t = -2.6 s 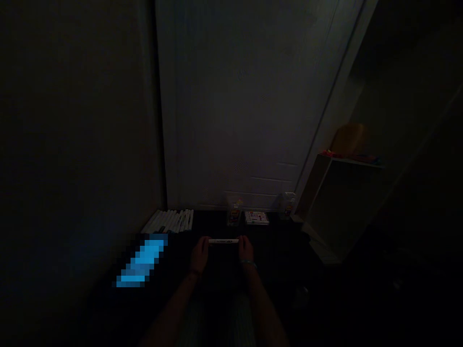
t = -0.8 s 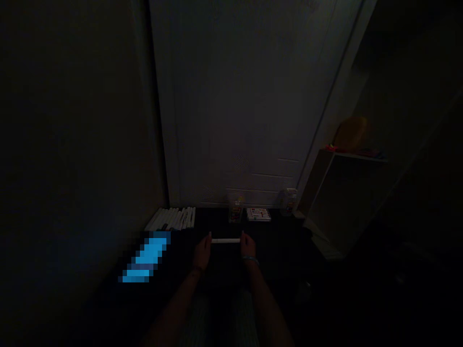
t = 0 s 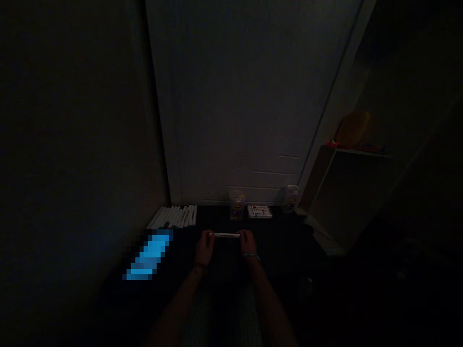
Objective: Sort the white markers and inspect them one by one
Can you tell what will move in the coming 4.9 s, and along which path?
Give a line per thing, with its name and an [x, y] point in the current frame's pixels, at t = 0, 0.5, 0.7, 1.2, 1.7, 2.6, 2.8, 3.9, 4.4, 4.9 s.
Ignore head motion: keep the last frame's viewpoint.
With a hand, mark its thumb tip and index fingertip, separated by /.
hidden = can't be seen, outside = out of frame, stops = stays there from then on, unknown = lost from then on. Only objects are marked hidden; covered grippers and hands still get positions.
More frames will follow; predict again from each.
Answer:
white marker: [226, 235] [227, 235] [226, 235] [221, 235] [221, 237] [229, 244] [229, 243] [229, 247] [229, 249] [232, 244]
left hand: [214, 235]/[214, 234] [215, 235]/[215, 237] [214, 235]/[214, 235] [207, 233]/[207, 231] [208, 232]/[207, 228] [232, 247]/[238, 239] [232, 246]/[236, 239] [233, 248]/[237, 241] [235, 250]/[240, 245] [236, 253]/[239, 239]
right hand: [243, 233]/[238, 234] [243, 232]/[239, 235] [242, 232]/[238, 235] [231, 241]/[233, 236] [231, 243]/[232, 239] [234, 244]/[231, 238] [233, 244]/[231, 238] [233, 245]/[230, 238] [234, 245]/[230, 236] [239, 237]/[239, 225]

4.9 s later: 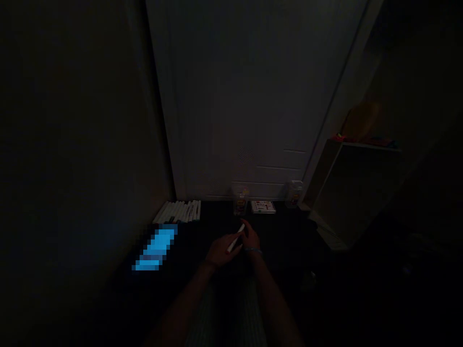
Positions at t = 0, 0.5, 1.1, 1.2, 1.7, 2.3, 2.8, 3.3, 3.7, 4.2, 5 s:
white marker: [236, 238] [238, 229] [239, 230] [240, 230] [238, 231] [231, 226] [226, 229] [228, 232] [236, 242] stops
left hand: [240, 247]/[243, 233] [230, 236]/[233, 230] [232, 238]/[234, 232] [230, 238]/[233, 231] [224, 236]/[231, 227] [226, 238]/[229, 225] [226, 237]/[232, 228] [230, 236]/[233, 229] [235, 244]/[241, 239] [235, 242]/[239, 236] [232, 246]/[240, 237]
right hand: [244, 232]/[243, 220] [253, 225]/[249, 221] [253, 224]/[251, 225] [254, 224]/[253, 225] [253, 224]/[252, 225] [242, 229]/[240, 227] [239, 228]/[231, 234] [240, 231]/[237, 225] [236, 242]/[230, 231] [237, 240]/[232, 230] [238, 238]/[235, 229]

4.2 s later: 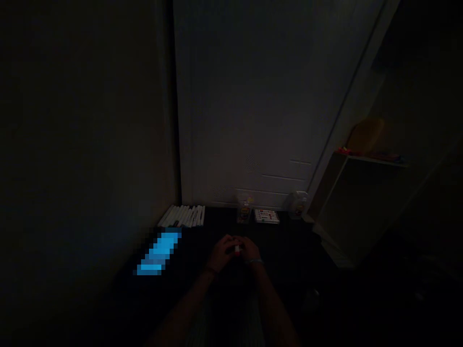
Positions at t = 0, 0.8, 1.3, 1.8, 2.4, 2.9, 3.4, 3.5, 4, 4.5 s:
white marker: [237, 247] [239, 247] [238, 247] [237, 242] [233, 243] [226, 241] [237, 239] [237, 239] [239, 238] [241, 238]
left hand: [238, 251]/[242, 244] [234, 255]/[243, 246] [235, 253]/[241, 244] [236, 247]/[240, 239] [232, 248]/[239, 240] [227, 245]/[233, 238] [229, 245]/[230, 240] [229, 245]/[230, 240] [232, 243]/[231, 245] [230, 240]/[231, 239]
right hand: [239, 249]/[235, 238] [241, 247]/[238, 238] [239, 245]/[239, 236] [242, 241]/[242, 234] [240, 241]/[243, 229] [242, 237]/[239, 248] [252, 233]/[247, 235] [252, 233]/[248, 235] [256, 232]/[252, 236] [256, 232]/[251, 239]

